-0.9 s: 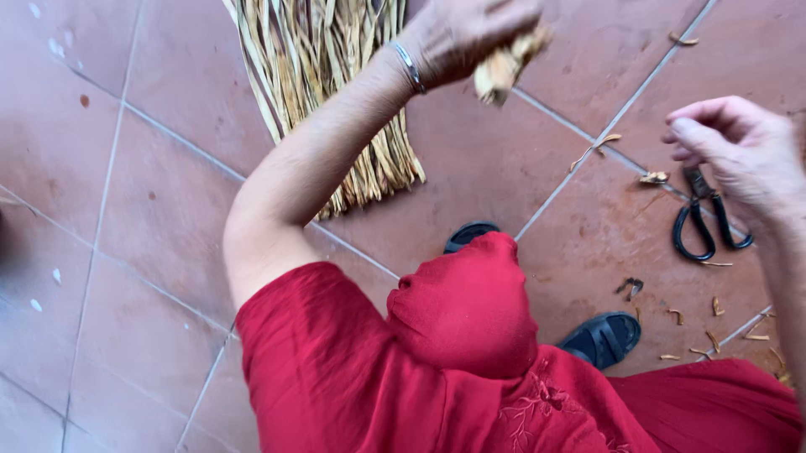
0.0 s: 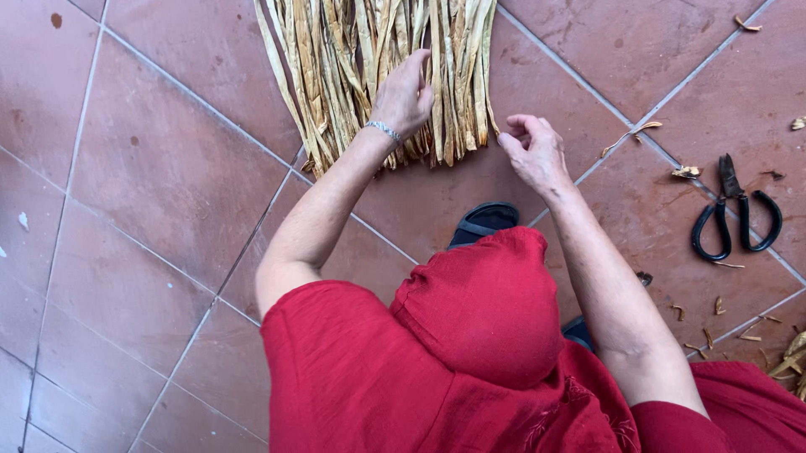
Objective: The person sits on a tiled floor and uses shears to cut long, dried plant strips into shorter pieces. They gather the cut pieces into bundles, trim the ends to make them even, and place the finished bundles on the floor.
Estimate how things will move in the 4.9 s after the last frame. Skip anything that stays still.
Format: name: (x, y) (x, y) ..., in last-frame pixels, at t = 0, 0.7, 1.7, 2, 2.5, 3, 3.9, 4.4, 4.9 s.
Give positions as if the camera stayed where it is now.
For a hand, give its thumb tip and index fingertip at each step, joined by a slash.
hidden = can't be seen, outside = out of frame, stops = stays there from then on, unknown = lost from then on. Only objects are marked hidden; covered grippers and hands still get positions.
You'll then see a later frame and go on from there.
black-handled shears: (734, 211) (734, 211) (734, 211) (734, 211) (734, 211) (734, 211) (734, 211) (722, 205) (719, 218)
trimmed bundle of dried strips: (461, 76) (482, 68) hidden hidden hidden hidden hidden hidden hidden
small bunch of long dried strips: hidden hidden outside outside (765, 197) (696, 288) (721, 236) (668, 250) (640, 259)
left hand: (439, 96)/(436, 64) (436, 82)/(423, 73) (587, 48)/(587, 27) (774, 141)/(777, 120) (793, 152)/(785, 151) (730, 208)/(731, 204) (744, 176)/(748, 167) (697, 192)/(694, 185) (664, 188)/(659, 183)
right hand: (503, 137)/(511, 122) (491, 135)/(503, 135) outside (784, 209)/outside (763, 244)/(759, 236) outside (739, 234)/(734, 225) (713, 244)/(743, 223) (717, 230)/(728, 201)

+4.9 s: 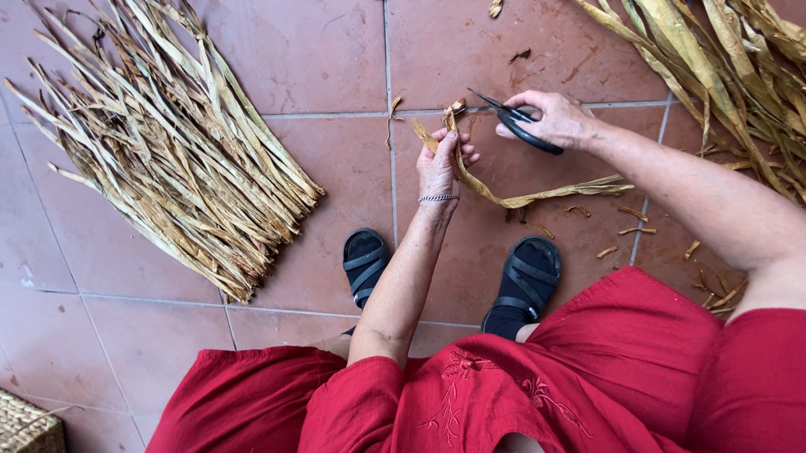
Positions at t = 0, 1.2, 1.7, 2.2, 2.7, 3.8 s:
black-handled shears: (511, 121) (497, 146) (513, 100) (505, 89) stops
small bunch of long dried strips: (491, 196) (492, 195) (505, 202) (513, 196) (508, 176) (527, 183)
left hand: (450, 134)/(451, 130) (456, 130)/(460, 129) (462, 142)/(464, 124) (465, 137)/(462, 112) (451, 124)/(456, 112) (459, 132)/(463, 125)
right hand: (505, 135)/(509, 102) (486, 166)/(489, 135) (514, 129)/(511, 81) (567, 9)/outside (509, 117)/(508, 114) outside

